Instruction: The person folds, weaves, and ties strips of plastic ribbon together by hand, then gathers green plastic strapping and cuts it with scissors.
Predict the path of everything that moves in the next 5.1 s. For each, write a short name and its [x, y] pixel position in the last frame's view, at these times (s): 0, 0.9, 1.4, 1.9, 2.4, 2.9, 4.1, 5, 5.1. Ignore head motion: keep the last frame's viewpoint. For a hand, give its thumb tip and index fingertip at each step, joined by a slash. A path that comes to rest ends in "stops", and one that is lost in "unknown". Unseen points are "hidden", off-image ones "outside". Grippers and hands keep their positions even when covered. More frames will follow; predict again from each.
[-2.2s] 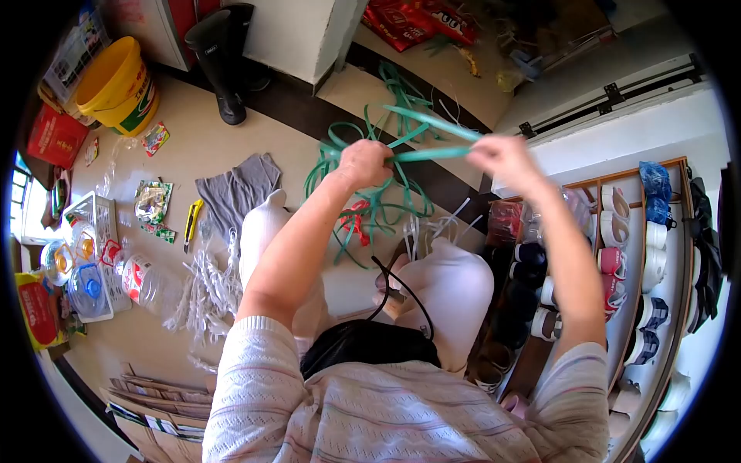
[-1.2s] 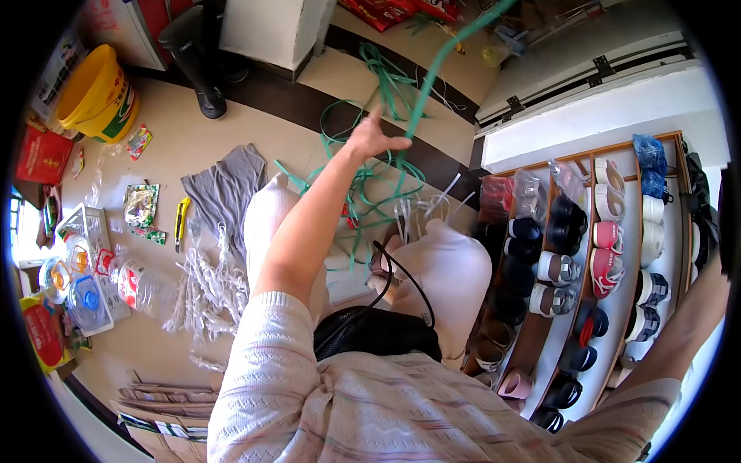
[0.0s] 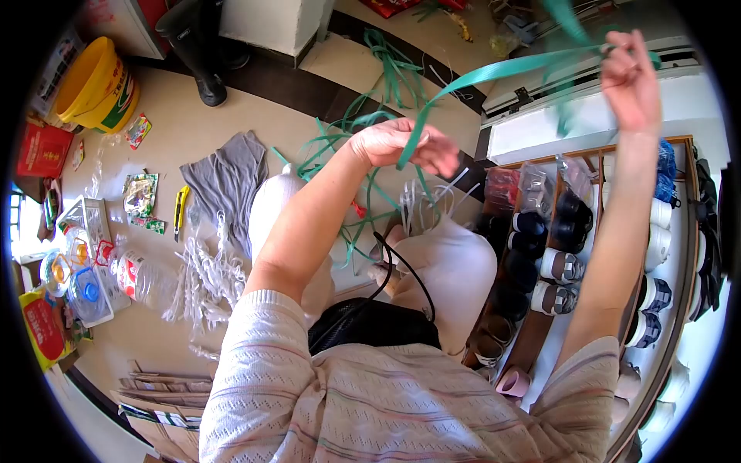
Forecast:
long green plastic strap: [509, 67] [371, 95] [471, 27] [597, 10] [529, 91] [502, 124] [497, 330] [486, 337] [487, 342]
tangle of green plastic strips: [353, 174] [353, 174] [328, 213] [319, 198] [333, 189] [337, 197] [394, 301] stops
left hand: [428, 132]/[454, 148] [346, 66]/[368, 79] [379, 118]/[387, 114] [343, 75]/[349, 73] [355, 104]/[358, 101] [323, 154]/[324, 142] [464, 339]/[487, 327] [488, 344]/[487, 335] [491, 346]/[493, 337]
right hand: [634, 39]/[624, 40] [332, 157]/[340, 158] outside unknown

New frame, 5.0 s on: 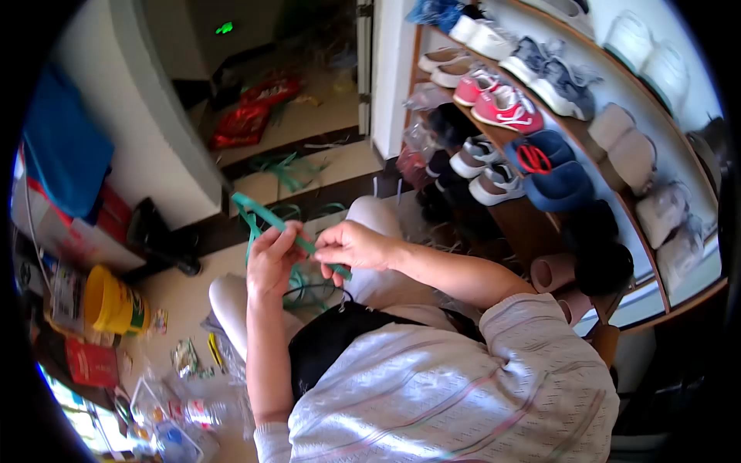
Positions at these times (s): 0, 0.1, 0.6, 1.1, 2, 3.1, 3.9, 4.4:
long green plastic strap: [272, 220] [267, 220] [245, 225] [221, 226] [208, 230] [205, 227] [207, 223] [211, 220]
red-handled scissors: [533, 159] [533, 159] [533, 159] [521, 145] [328, 288] [336, 288] stops
left hand: [288, 225]/[298, 225] [281, 222]/[290, 219] [250, 221]/[261, 216] [233, 225]/[237, 213] [239, 237]/[233, 216] [241, 238]/[236, 215] [255, 241]/[247, 218] [265, 243]/[256, 218]
right hand: [319, 256]/[320, 264] [333, 244]/[336, 251] [526, 133]/[527, 133] [521, 148]/[521, 125] [330, 294]/[323, 290] [333, 298]/[331, 294] stops

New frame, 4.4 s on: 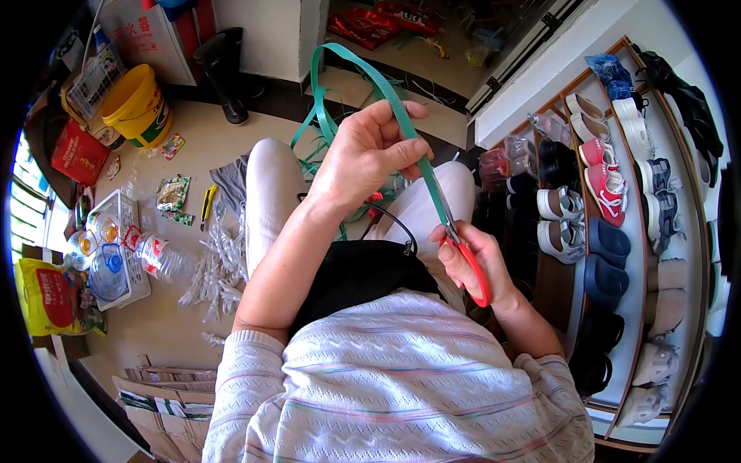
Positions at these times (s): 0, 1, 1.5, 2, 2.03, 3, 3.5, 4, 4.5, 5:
long green plastic strap: [376, 76] [382, 80] [386, 87] [381, 77] [381, 77] [391, 97] [396, 96] [392, 99] [394, 101] [395, 112]
left hand: [426, 146]/[425, 114] [424, 146]/[421, 132] [426, 146]/[422, 137] [425, 147]/[421, 133] [427, 149]/[423, 135] [425, 140]/[425, 141] [438, 150]/[435, 152] [421, 132]/[419, 138] [427, 139]/[421, 148] [414, 127]/[413, 132]
right hand: [440, 252]/[435, 242] [445, 246]/[438, 238] [441, 249]/[442, 240] [450, 254]/[461, 233] [451, 254]/[461, 234] [451, 246]/[440, 233] [449, 244]/[441, 237] [445, 247]/[438, 238] [441, 245]/[438, 242] [441, 246]/[439, 246]

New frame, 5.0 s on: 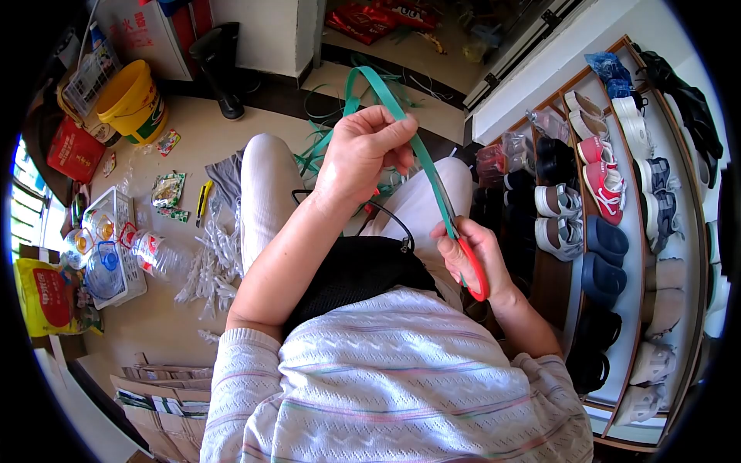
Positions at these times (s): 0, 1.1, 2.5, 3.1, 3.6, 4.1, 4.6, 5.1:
long green plastic strap: [394, 106] [405, 112] [416, 130] [422, 141] [417, 138] [423, 152] [419, 138] [412, 131]
left hand: [412, 122]/[411, 127] [417, 123]/[409, 134] [428, 138]/[416, 150] [434, 153]/[423, 161] [426, 144]/[417, 151] [418, 134]/[413, 144] [426, 143]/[418, 152] [420, 136]/[411, 145]
right hand: [439, 243]/[437, 243] [439, 239]/[440, 238] [441, 240]/[438, 240] [440, 240]/[441, 238] [439, 244]/[443, 242] [440, 241]/[444, 239] [440, 238]/[445, 238] [437, 230]/[438, 224]

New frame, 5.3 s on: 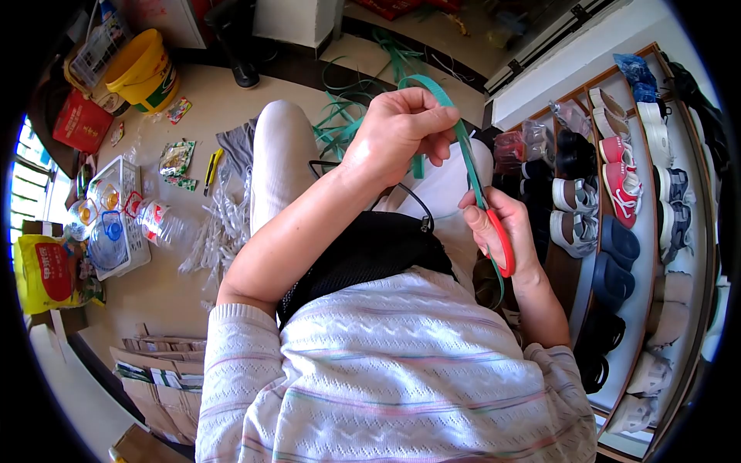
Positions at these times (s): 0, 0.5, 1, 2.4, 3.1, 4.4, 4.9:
long green plastic strap: [447, 104] [441, 104] [447, 110] hidden [448, 121] stops
right hand: [465, 211]/[465, 209] [466, 222]/[465, 211] [474, 216]/[461, 210] [466, 221]/[464, 217] [464, 224]/[464, 221] stops

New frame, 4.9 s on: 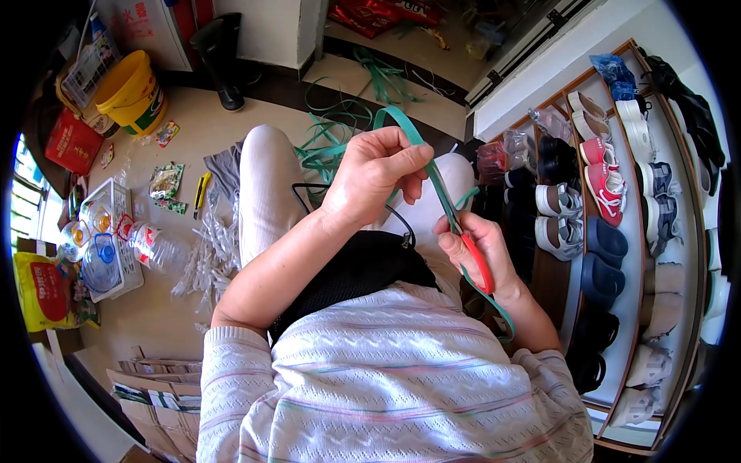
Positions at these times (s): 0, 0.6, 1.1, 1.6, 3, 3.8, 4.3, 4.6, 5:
left hand: [428, 148]/[423, 158] [421, 141]/[417, 153] [413, 131]/[410, 144] [422, 143]/[416, 152] [421, 145]/[415, 153] [423, 147]/[418, 155] [420, 143]/[414, 153] [421, 148]/[415, 157] [412, 134]/[408, 146]

